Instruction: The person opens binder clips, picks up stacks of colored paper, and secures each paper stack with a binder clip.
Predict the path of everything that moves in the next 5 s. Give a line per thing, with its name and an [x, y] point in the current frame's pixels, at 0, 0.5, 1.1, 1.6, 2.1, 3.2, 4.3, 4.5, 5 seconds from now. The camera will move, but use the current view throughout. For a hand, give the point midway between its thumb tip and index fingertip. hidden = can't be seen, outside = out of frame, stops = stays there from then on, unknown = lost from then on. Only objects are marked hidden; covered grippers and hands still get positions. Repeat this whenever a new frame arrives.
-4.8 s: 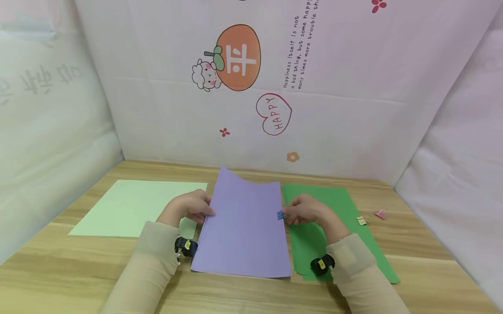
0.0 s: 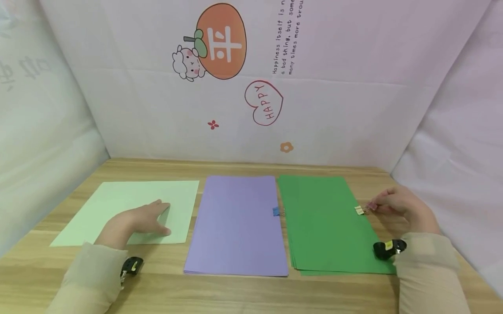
light green paper stack: [134, 208] [132, 212] [133, 217] [144, 221] [144, 221] [147, 219] [144, 210] [144, 210] [140, 201]
pink binder clip: [372, 207] [384, 194] [396, 191] [391, 192] [389, 192] [385, 193] [379, 196] stops
left hand: [175, 219] [174, 222] [174, 225] [167, 199] [160, 194] [158, 196] [147, 177] [149, 175] [139, 165]
right hand: [378, 203] [395, 191] [398, 190] [395, 191] [396, 191] [391, 191] [387, 194] stops

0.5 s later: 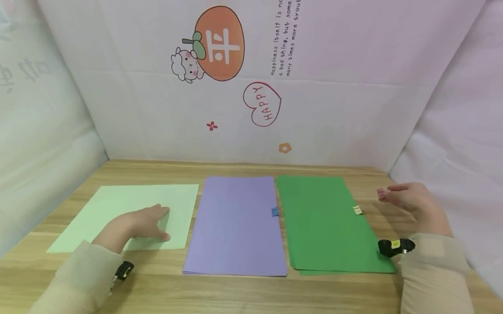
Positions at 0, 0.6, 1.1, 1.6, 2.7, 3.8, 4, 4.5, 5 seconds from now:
light green paper stack: [131, 213] [132, 218] [143, 222] [143, 222] [146, 220] [143, 211] [143, 211] [139, 202] [129, 192]
pink binder clip: [382, 194] [393, 190] [388, 191] [386, 191] [382, 193] [377, 195] stops
left hand: [174, 223] [174, 226] [166, 200] [159, 195] [157, 197] [146, 178] [148, 177] [138, 166] [122, 151]
right hand: [392, 190] [395, 190] [393, 190] [393, 190] [388, 191] [384, 194] stops

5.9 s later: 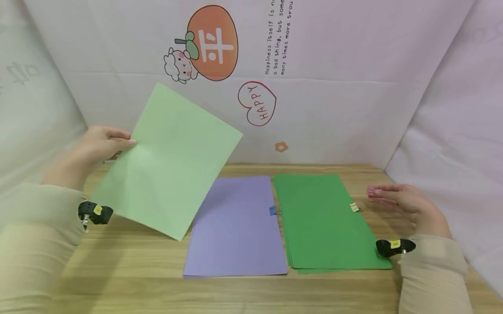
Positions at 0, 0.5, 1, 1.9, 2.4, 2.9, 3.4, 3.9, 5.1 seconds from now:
light green paper stack: [169, 162] [186, 164] [201, 155] [238, 165] [252, 161] [251, 163] [251, 163] [253, 165] [243, 164]
pink binder clip: [371, 191] [369, 191] [362, 182] [341, 164] [317, 162] [306, 166] [303, 167] [300, 170] [289, 170]
left hand: [140, 138] [157, 141] [166, 142] [202, 156] [214, 154] [214, 155] [213, 156] [215, 157] [203, 156]
right hand: [377, 191] [376, 190] [369, 181] [349, 164] [326, 165] [315, 168] [313, 170] [310, 173] [299, 172]

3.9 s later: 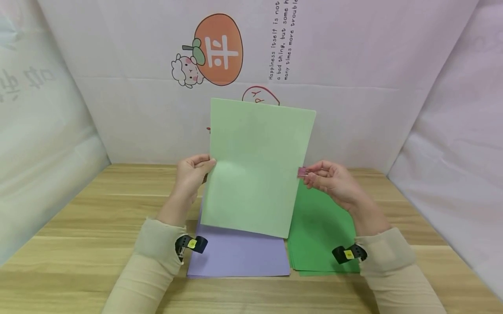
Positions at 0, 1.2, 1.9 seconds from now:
light green paper stack: [256, 167] [246, 166] [216, 150]
pink binder clip: [303, 173] [292, 172] [266, 159]
left hand: [220, 159] [208, 157] [179, 142]
right hand: [312, 175] [301, 174] [279, 162]

